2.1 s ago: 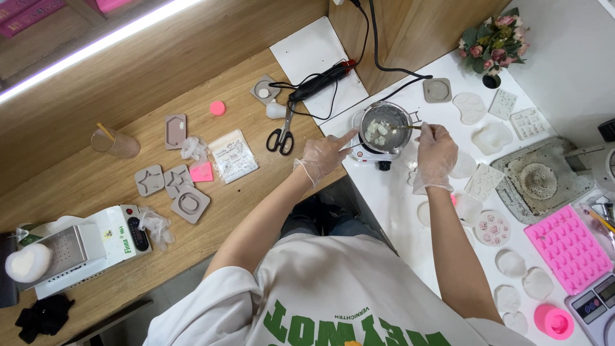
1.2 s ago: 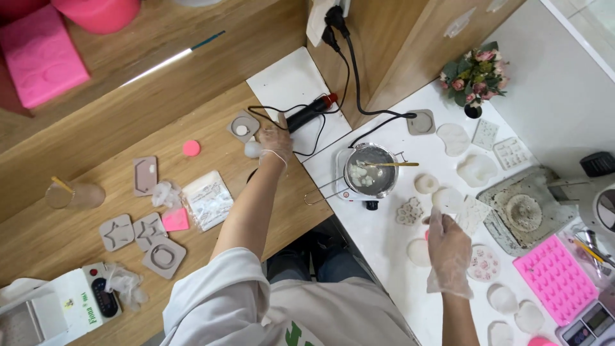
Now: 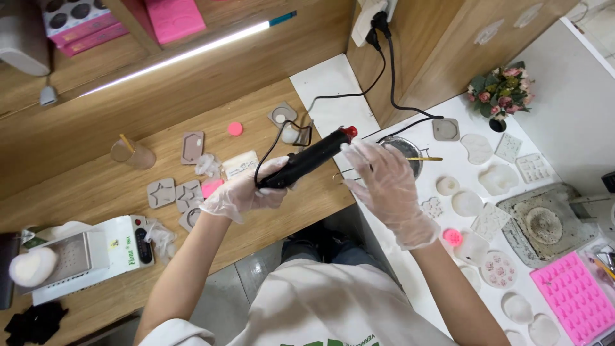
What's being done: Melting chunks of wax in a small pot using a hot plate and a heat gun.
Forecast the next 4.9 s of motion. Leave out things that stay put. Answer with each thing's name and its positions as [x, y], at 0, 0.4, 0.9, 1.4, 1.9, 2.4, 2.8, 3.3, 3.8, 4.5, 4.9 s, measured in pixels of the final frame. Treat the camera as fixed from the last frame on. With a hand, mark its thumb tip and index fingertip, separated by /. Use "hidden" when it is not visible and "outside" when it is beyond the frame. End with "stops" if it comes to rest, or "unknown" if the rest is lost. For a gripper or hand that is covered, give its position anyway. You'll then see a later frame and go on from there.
black heat gun with red nozzle: [307, 160] [316, 155] [375, 190] [485, 252] [463, 211] [459, 144] [428, 94] [429, 116] [424, 141] [423, 140] [430, 139]
left hand: [285, 155]/[284, 180] [255, 165]/[288, 193] [382, 263]/[370, 232] [434, 307]/[421, 274] [381, 190]/[417, 188] [368, 174]/[352, 175] [365, 196]/[346, 169] [330, 140]/[309, 130] [309, 125]/[285, 116] [328, 134]/[309, 131] [361, 194]/[349, 161]
right hand: [348, 180]/[343, 150] [299, 191]/[314, 175] [397, 172]/[373, 167] [563, 245]/[475, 248] [529, 191]/[454, 198] [486, 137]/[453, 119] [397, 113]/[425, 80] [418, 122]/[422, 100] [413, 134]/[422, 127] [412, 134]/[423, 129] [422, 130]/[433, 127]

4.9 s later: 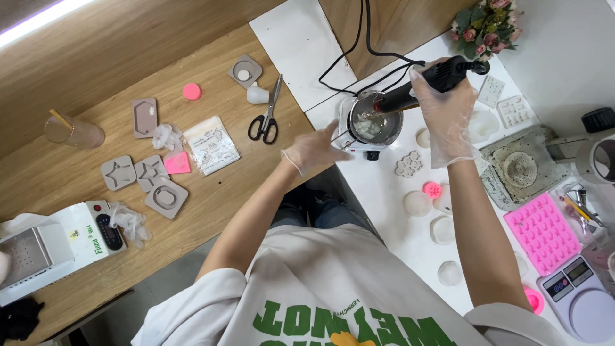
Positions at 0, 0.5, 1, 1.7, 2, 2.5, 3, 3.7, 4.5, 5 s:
black heat gun with red nozzle: [423, 86] [429, 88] [433, 92] [424, 98] [423, 98] [417, 102] [421, 102] [418, 66] [407, 65] [405, 66]
small steel melting pot: [375, 119] [374, 117] [376, 114] [376, 117] [376, 117] [375, 118] [377, 118] [371, 125] [366, 127] [366, 128]
left hand: [349, 153]/[336, 118] [343, 151]/[347, 122] [348, 143]/[343, 122] [349, 143]/[344, 122] [349, 143]/[344, 123] [349, 144]/[344, 124] [349, 144]/[345, 124] [347, 152]/[342, 141] stops
right hand: [414, 76]/[426, 72] [429, 73]/[440, 74] [442, 71]/[455, 74] [430, 77]/[448, 80] [426, 79]/[445, 82] [422, 84]/[442, 85] [425, 85]/[444, 86] [412, 44]/[428, 48] [397, 44]/[416, 46] [395, 46]/[416, 46]

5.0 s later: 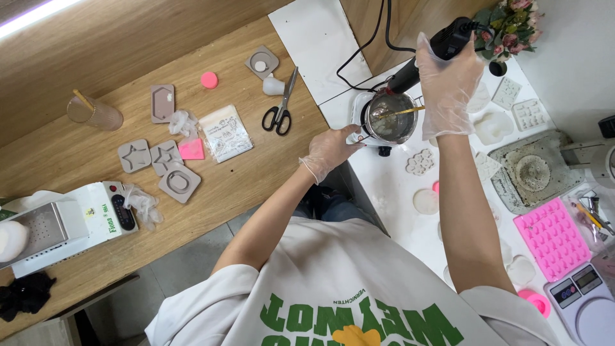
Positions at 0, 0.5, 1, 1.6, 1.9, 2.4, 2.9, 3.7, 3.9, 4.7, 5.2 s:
black heat gun with red nozzle: [429, 58] [431, 57] [429, 58] [437, 60] [433, 65] [436, 67] [446, 95] [437, 105] [439, 103] [442, 100] [448, 98]
right hand: [420, 37]/[441, 37] [422, 35]/[441, 38] [419, 37]/[442, 37] [429, 40]/[449, 44] [430, 41]/[449, 47] [430, 48]/[448, 52] [462, 73]/[470, 84] [464, 87]/[465, 101] [465, 86]/[465, 100] [472, 82]/[469, 94] [473, 75]/[466, 89]

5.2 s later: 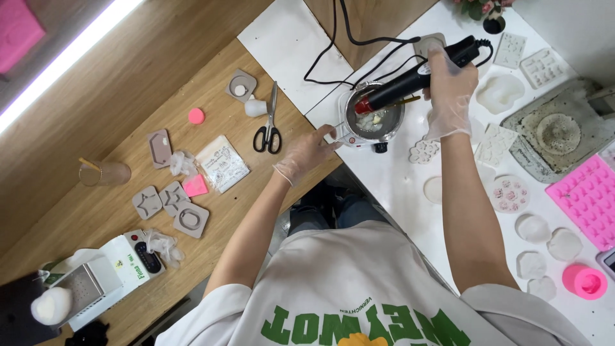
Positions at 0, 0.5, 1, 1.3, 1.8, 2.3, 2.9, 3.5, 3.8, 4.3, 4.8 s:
black heat gun with red nozzle: [417, 78] [419, 77] [416, 83] [415, 85] [415, 84] [406, 76] [402, 80] [401, 77] [401, 77] [395, 76] [387, 78]
right hand: [436, 48]/[435, 63] [440, 47]/[439, 63] [439, 57]/[436, 71] [439, 60]/[436, 74] [434, 57]/[434, 72] [411, 47]/[418, 55] [405, 50]/[414, 55] [404, 48]/[411, 53] [403, 47]/[411, 53] [386, 50]/[403, 53] [370, 55]/[387, 51]

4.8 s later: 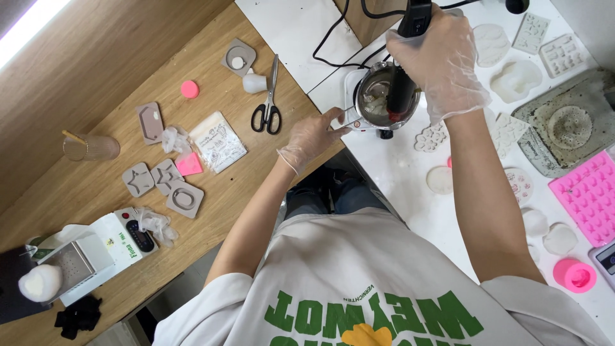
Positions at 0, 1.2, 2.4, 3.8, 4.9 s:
black heat gun with red nozzle: [408, 60] [402, 58] [427, 43] [466, 100] [392, 118]
gold stirring spoon: hidden hidden hidden [385, 83] [360, 100]
left hand: [347, 132]/[337, 123] [347, 133]/[338, 122] [355, 129]/[337, 116] [395, 70]/[390, 70] [352, 107]/[352, 106]
right hand: [393, 31]/[412, 28] [384, 38]/[405, 35] [413, 22]/[437, 19] [454, 104]/[482, 73] [389, 122]/[377, 119]

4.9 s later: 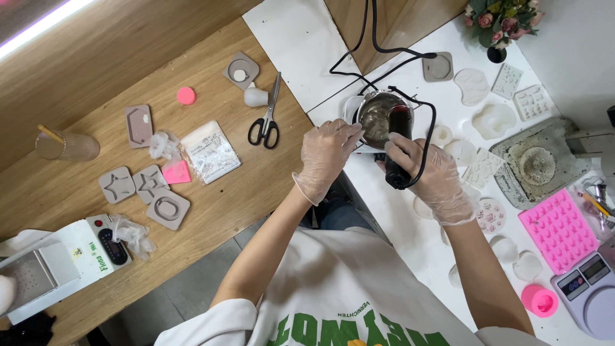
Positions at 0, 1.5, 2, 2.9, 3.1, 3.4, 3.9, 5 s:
black heat gun with red nozzle: [399, 146] [385, 143] [414, 125] [376, 74] [377, 75] [388, 75] [406, 89] [448, 115]
right hand: [396, 150]/[385, 146] [383, 149]/[367, 142] [395, 127]/[408, 108] [365, 93]/[385, 71] [366, 94]/[385, 73] [372, 98]/[396, 71] [386, 102]/[414, 86] [438, 109]/[447, 97]

